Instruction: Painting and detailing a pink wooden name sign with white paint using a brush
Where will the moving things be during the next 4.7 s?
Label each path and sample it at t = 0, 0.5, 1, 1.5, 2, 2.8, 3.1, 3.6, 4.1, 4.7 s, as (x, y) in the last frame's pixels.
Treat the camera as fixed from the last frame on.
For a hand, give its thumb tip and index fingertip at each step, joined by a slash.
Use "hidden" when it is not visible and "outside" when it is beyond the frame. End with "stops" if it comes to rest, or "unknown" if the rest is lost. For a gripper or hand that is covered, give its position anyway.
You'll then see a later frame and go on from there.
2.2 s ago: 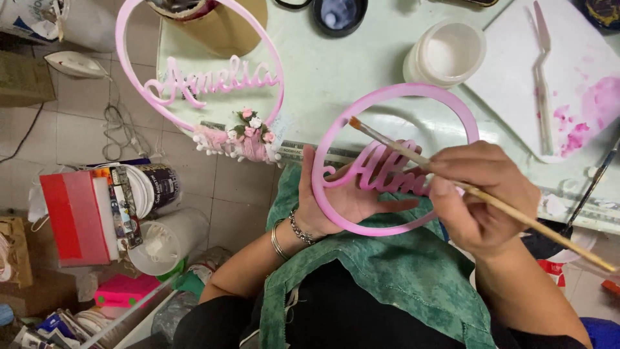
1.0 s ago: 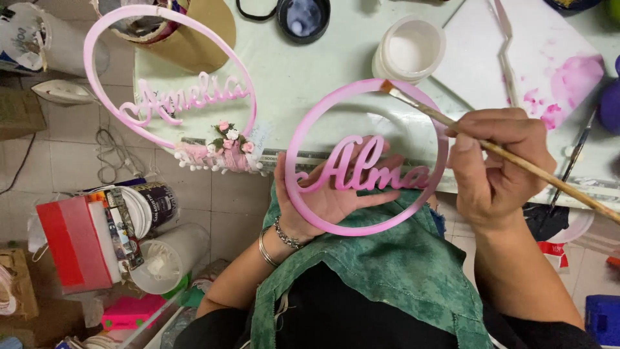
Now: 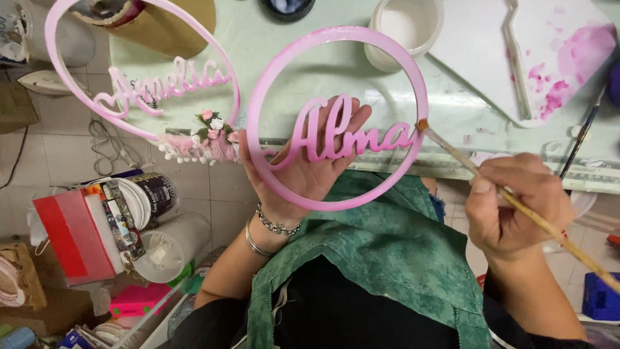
pink round "Alma" name sign: (336, 128) (326, 114) (315, 113) (299, 108) (292, 105) (307, 121) (311, 163) (316, 169) (318, 160) (323, 148)
long wooden-handled paintbrush: (518, 205) (514, 212) (486, 226) (476, 261) (502, 233) (456, 252) (480, 221) (490, 208) (463, 216) (443, 214)
left hand: (239, 140)/(338, 100) (224, 132)/(327, 80) (207, 138)/(314, 79) (191, 134)/(293, 64) (188, 135)/(284, 63) (243, 200)/(302, 87) (266, 229)/(313, 134) (248, 270)/(318, 131) (253, 261)/(319, 136) (255, 247)/(318, 112)
right hand: (481, 173)/(477, 196) (483, 184)/(467, 199) (465, 211)/(446, 225) (442, 243)/(435, 239) (482, 213)/(466, 213) (423, 241)/(412, 245) (446, 195)/(434, 209) (450, 181)/(442, 175) (428, 201)/(423, 201) (422, 208)/(414, 210)

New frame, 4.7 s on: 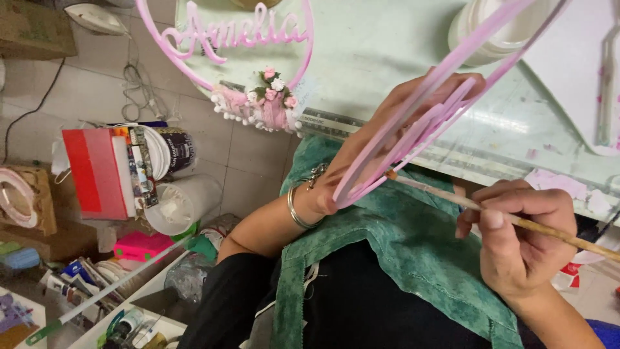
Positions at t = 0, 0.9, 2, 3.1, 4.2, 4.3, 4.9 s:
pink round "Alma" name sign: (436, 116) (443, 119) (444, 117) (466, 123) (476, 137) stops
long wooden-handled paintbrush: (513, 220) (499, 229) (511, 269) (609, 271) outside outside outside
left hand: (330, 207)/(436, 77) (349, 191)/(444, 85) (354, 194)/(442, 98) (376, 218)/(466, 105) (392, 229)/(469, 97) stops
right hand: (492, 209)/(477, 210) (485, 225)/(484, 214) (490, 258)/(486, 247) (585, 238)/(582, 229) (609, 243)/(591, 240) (607, 247)/(579, 243) (593, 255)/(589, 245)

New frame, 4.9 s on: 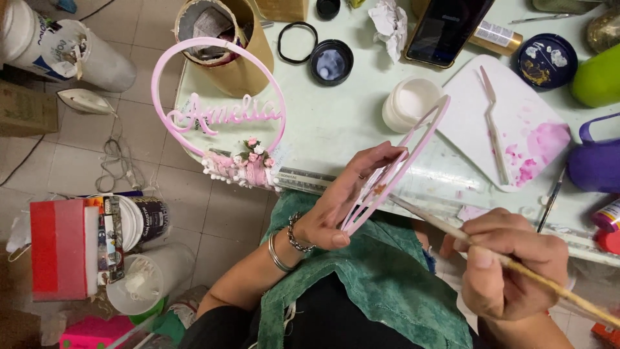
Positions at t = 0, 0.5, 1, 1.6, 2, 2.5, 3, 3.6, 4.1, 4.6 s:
pink round "Alma" name sign: (391, 170) (392, 169) (392, 165) (391, 165) (386, 164) (382, 165) (382, 166) (384, 167) (385, 165) (381, 158)
long wooden-handled paintbrush: (506, 262) (515, 244) (512, 220) (497, 250) (494, 257) (454, 270) (480, 258) (486, 255) (472, 265) (438, 272)
left hand: (346, 239)/(387, 149) (348, 238)/(388, 149) (338, 230)/(389, 150) (338, 229)/(385, 146) (333, 225)/(383, 144) (332, 216)/(383, 140) (331, 215)/(383, 142) (325, 214)/(382, 143) (324, 197)/(382, 136) (305, 180)/(380, 128)
right hand: (479, 244)/(479, 240) (496, 227)/(482, 232) (498, 209)/(490, 211) (473, 228)/(463, 226) (469, 237)/(461, 234) (430, 259)/(428, 254) (455, 238)/(454, 231) (460, 229)/(458, 226) (443, 244)/(442, 239) (422, 260)/(427, 256)

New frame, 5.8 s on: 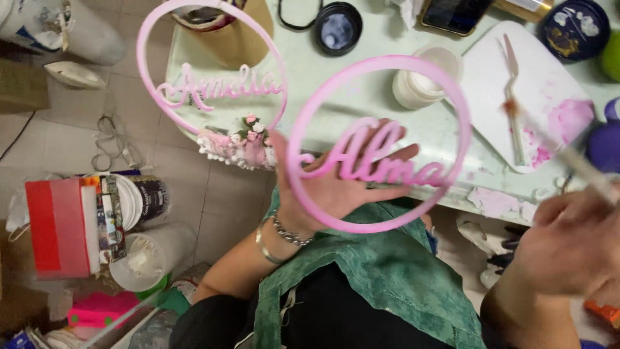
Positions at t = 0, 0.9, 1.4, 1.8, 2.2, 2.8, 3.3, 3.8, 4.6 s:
pink round "Alma" name sign: (378, 153) (365, 164) (377, 161) (378, 159) (382, 161) (380, 160) (383, 163) stops
long wooden-handled paintbrush: (581, 167) (516, 115) (466, 215) (464, 218) (462, 218) (440, 244) (419, 244) (418, 242) (438, 226)
left hand: (271, 137)/(383, 122) (275, 142)/(378, 138) (289, 137)/(387, 132) (291, 137)/(388, 131) (294, 137)/(396, 133) (295, 135)/(396, 134) (300, 137)/(394, 135) stops
right hand: (609, 257)/(614, 197) (519, 130)/(509, 122) (443, 199)/(430, 198) (442, 201)/(425, 202) (438, 201)/(425, 199) (409, 228)/(398, 224) (400, 234)/(399, 221) (392, 228)/(386, 225) (414, 212)/(405, 214)

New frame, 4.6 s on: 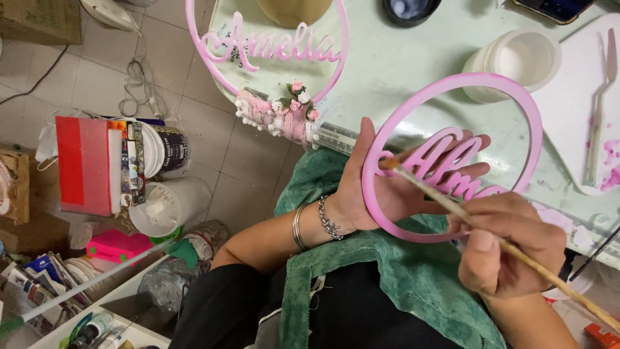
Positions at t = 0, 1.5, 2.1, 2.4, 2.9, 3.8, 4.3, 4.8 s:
pink round "Alma" name sign: (451, 163) (461, 168) (448, 161) (447, 154) (450, 140) (439, 133) (405, 138) (394, 142)
long wooden-handled paintbrush: (506, 246) (585, 195) (613, 220) outside (614, 269) (599, 293) outside outside
left hand: (364, 120)/(470, 136) (370, 123)/(477, 136) (355, 119)/(470, 130) (348, 122)/(463, 122) (364, 103)/(459, 105) (341, 104)/(444, 97) (312, 115)/(413, 106) (298, 116)/(404, 108)
right hand: (479, 225)/(463, 224) (566, 167)/(554, 152) (599, 184)/(607, 190) (610, 212)/(618, 220) (590, 221)/(582, 216) (578, 256)/(555, 256) outside outside

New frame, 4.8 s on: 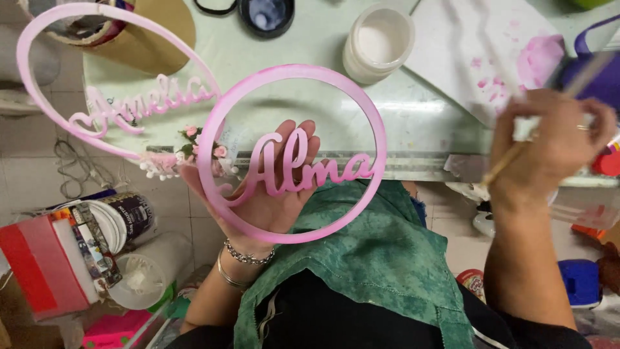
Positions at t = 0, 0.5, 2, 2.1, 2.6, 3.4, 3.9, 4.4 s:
pink round "Alma" name sign: (293, 160) (282, 164) (305, 164) (306, 165) (309, 161) (316, 160) (320, 159) (321, 156)
long wooden-handled paintbrush: (552, 111) (566, 168) (486, 54) (492, 51) (496, 55) (584, 94) (611, 102) (612, 196)
white plastic palette knife: (492, 53) (494, 58) (425, 30) (425, 8) (434, 6) (499, 65) (506, 71) (520, 106)
left hand: (183, 174)/(292, 123) (174, 183)/(277, 128) (196, 167)/(305, 123) (198, 167)/(306, 123) (205, 166)/(309, 124) (213, 162)/(316, 123) (219, 158)/(323, 122) (217, 158)/(321, 120)
right hand: (524, 98)/(528, 103) (498, 61)/(512, 41) (424, 10)/(451, 16) (427, 0)/(451, 3) (434, 2)/(460, 5) (495, 76)/(517, 59) (545, 82)/(540, 77) (583, 136)/(592, 137)

